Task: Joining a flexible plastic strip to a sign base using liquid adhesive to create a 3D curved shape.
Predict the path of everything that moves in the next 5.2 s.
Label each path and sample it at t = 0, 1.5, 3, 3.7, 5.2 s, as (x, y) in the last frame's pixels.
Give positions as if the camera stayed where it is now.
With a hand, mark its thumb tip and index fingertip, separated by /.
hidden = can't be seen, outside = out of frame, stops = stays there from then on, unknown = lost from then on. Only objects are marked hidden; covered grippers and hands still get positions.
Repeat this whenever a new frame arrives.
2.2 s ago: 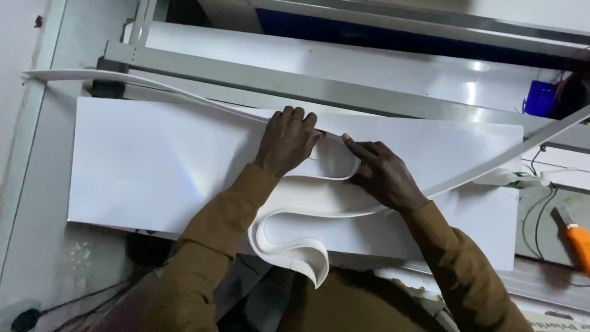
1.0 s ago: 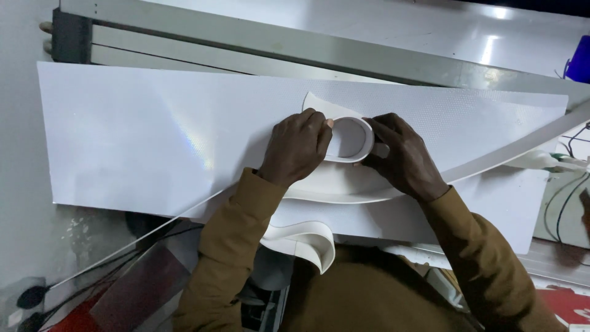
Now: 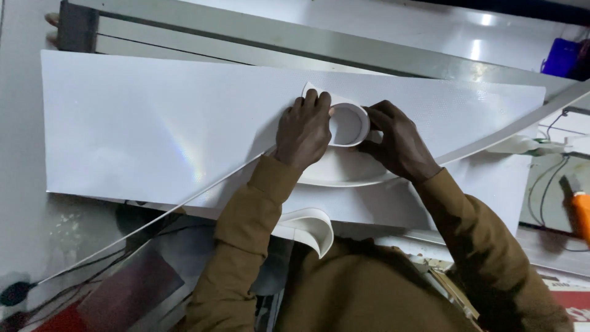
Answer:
long flexible white plastic strip: (332, 108) (277, 146) (279, 103) (281, 111) (276, 114)
translucent white glue bottle: (505, 146) (505, 146) (505, 146) (505, 146) (371, 107)
left hand: (330, 109)/(324, 112) (327, 111)/(325, 110) (348, 114)/(357, 108) (345, 123)/(343, 117) (369, 108)/(370, 109)
right hand: (358, 145)/(356, 108) (364, 110)/(360, 105) (366, 108)/(364, 101) (528, 166)/(549, 174) (366, 109)/(369, 97)

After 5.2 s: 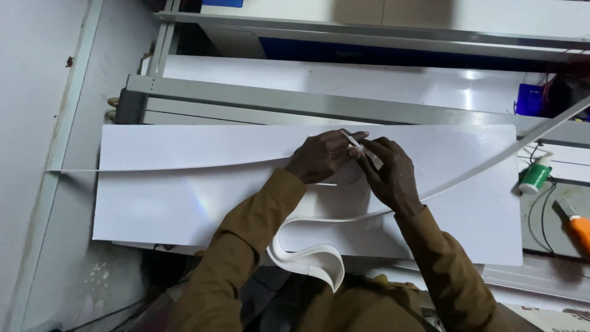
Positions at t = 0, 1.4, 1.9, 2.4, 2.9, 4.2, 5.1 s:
translucent white glue bottle: (360, 150) (339, 162) (342, 163) (341, 177) stops
left hand: (355, 151)/(357, 152) (349, 138)/(350, 146) (350, 140)/(353, 149) (351, 154)/(350, 167) (356, 152)/(339, 167) (355, 154)/(344, 167) (356, 145)/(346, 164)
right hand: (355, 152)/(358, 142) (347, 122)/(352, 123) (351, 111)/(366, 121) (392, 74)/(391, 74) (401, 95)/(395, 94) (397, 118)/(388, 117) (402, 121)/(395, 128)

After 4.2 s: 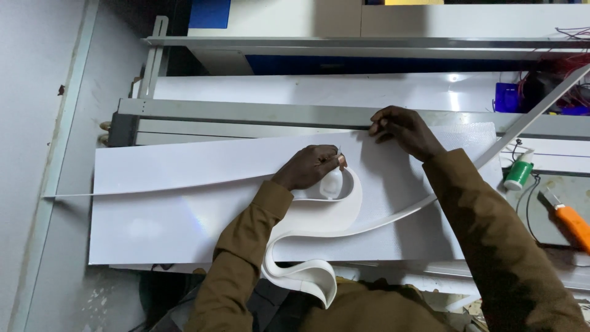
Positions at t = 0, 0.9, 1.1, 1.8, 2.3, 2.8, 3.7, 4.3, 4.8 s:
long flexible white plastic strip: (269, 177) (264, 177) (260, 177) (263, 160) (256, 206) (258, 212) (254, 214) (270, 193) (274, 183)
translucent white glue bottle: (332, 183) (332, 179) (336, 165) (361, 192) (360, 189) (361, 188) (356, 187) (379, 156) (366, 150)
left hand: (342, 158)/(333, 172) (342, 150)/(335, 169) (333, 139)/(341, 155) (325, 160)/(314, 159) (322, 174)/(320, 173) (322, 176)/(323, 174) (321, 173)/(321, 174) (312, 165)/(316, 174) (313, 160)/(315, 171)
right hand: (381, 122)/(372, 122) (385, 125)/(379, 131) (337, 181)/(338, 163) (351, 201)/(360, 193) (342, 200)/(343, 174) (342, 200)/(343, 176) (342, 196)/(338, 169) (378, 161)/(383, 149) (362, 153)/(366, 146)

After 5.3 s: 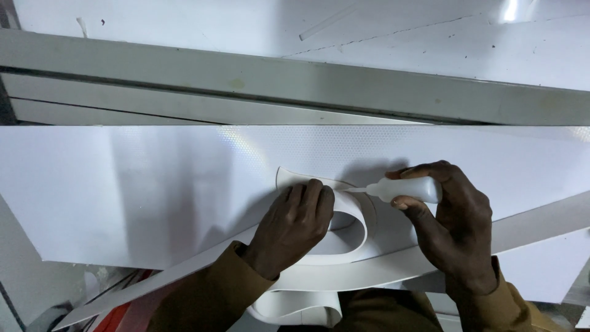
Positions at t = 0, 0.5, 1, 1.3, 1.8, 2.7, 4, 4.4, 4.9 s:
long flexible white plastic strip: (249, 233) (248, 232) (248, 232) (249, 232) (247, 235) (350, 190) (343, 179) (345, 183) (344, 177)
translucent white glue bottle: (406, 191) (399, 190) (408, 191) (419, 194) (424, 197) (407, 200) (400, 202) stops
green spray bottle with white nozzle: outside outside outside outside outside outside (569, 308) (433, 279) (428, 236)
left hand: (315, 192)/(317, 206) (314, 192)/(317, 201) (315, 192)/(317, 202) (315, 190)/(316, 203) (315, 191)/(315, 202) (327, 193)/(324, 186) (325, 187)/(326, 173) stops
right hand: (395, 197)/(403, 176) (387, 198)/(398, 176) (396, 197)/(406, 176) (407, 201)/(419, 179) (410, 203)/(421, 182) (400, 208)/(400, 180) (511, 287)/(561, 275) (420, 285)/(410, 266) (426, 208)/(412, 233)

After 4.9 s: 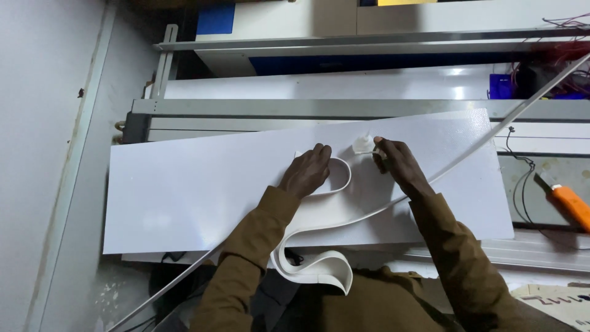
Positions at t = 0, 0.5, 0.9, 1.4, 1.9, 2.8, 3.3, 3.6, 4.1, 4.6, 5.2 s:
long flexible white plastic strip: (335, 159) (334, 161) (336, 160) (336, 157) (334, 159) (266, 211) (285, 189) (286, 189) (276, 198) (282, 193) (285, 187)
curved white sign base with edging: (318, 210) (318, 210) (318, 210) (318, 210) (318, 210) (327, 210) (334, 212) (338, 207) (333, 207) (338, 203) (338, 203)
translucent white glue bottle: (363, 145) (363, 145) (363, 145) (363, 145) (363, 145) (309, 137) (308, 142) stops
green spray bottle with white nozzle: (381, 159) (431, 146) (444, 158) (348, 106) (319, 113) stops
left hand: (324, 166)/(325, 160) (325, 166)/(324, 162) (325, 166)/(324, 163) (327, 166)/(329, 158) (326, 167)/(325, 162) (341, 164)/(338, 158) (361, 174)/(363, 163) (364, 167)/(363, 160) (336, 166)/(332, 176) (336, 168)/(332, 176) (342, 166)/(337, 177)
right hand: (372, 136)/(374, 165) (425, 150)/(423, 139) (441, 156)/(448, 147) (349, 106)/(339, 97) (328, 126)/(316, 86) (306, 126)/(306, 127) (383, 200)/(373, 164) (384, 194)/(374, 162) (376, 197)/(370, 170) (375, 195)/(369, 166) (375, 193)/(367, 163)

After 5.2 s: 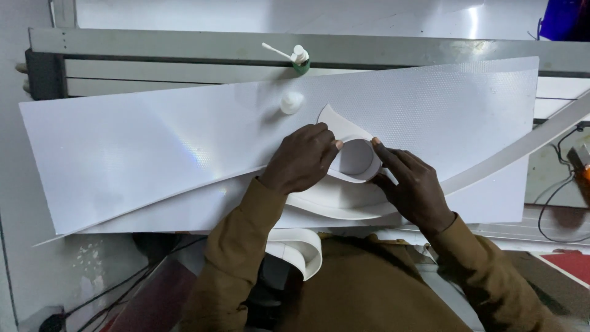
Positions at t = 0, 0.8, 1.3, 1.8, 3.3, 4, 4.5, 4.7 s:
long flexible white plastic strip: (261, 168) (262, 173) (275, 174) (274, 173) (265, 182) (266, 187) (252, 137) (252, 141)
left hand: (336, 142)/(329, 152) (336, 141)/(328, 153) (339, 144)/(328, 156) (339, 145)/(328, 155) (326, 158)/(331, 148) (267, 204)/(295, 174) (266, 153)/(292, 154) (271, 159)/(297, 158)
right hand: (375, 174)/(370, 139) (377, 175)/(368, 141) (375, 170)/(370, 140) (366, 147)/(349, 134) (350, 146)/(336, 146) (349, 149)/(338, 145) (359, 146)/(340, 144) (355, 146)/(338, 134)

